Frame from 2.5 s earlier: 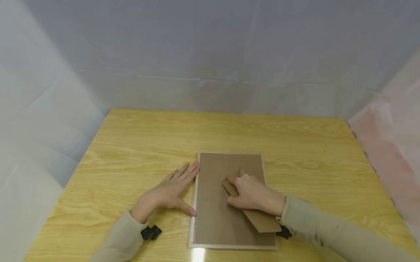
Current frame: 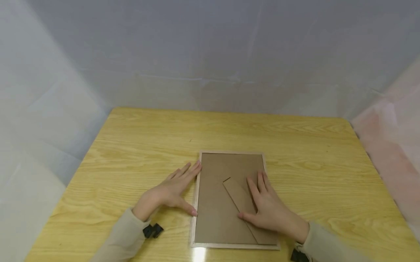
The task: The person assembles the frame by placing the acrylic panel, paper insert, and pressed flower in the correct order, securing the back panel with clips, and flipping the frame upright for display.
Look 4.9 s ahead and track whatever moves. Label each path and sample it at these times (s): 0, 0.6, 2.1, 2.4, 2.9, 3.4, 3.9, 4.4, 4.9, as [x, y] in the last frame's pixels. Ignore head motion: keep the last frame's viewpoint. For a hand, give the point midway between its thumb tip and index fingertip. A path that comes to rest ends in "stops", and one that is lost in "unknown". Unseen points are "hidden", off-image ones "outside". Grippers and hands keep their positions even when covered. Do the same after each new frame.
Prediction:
right hand: [237, 192] [235, 194] [239, 190] [237, 189] [233, 194] [237, 181] [231, 187] [230, 189] [232, 194]

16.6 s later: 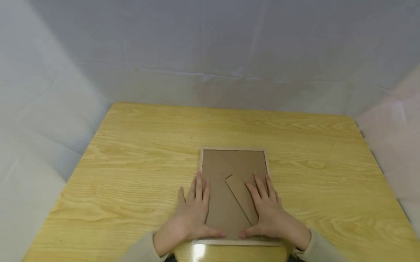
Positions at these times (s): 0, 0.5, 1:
left hand: [212, 203] [208, 202] [202, 201]

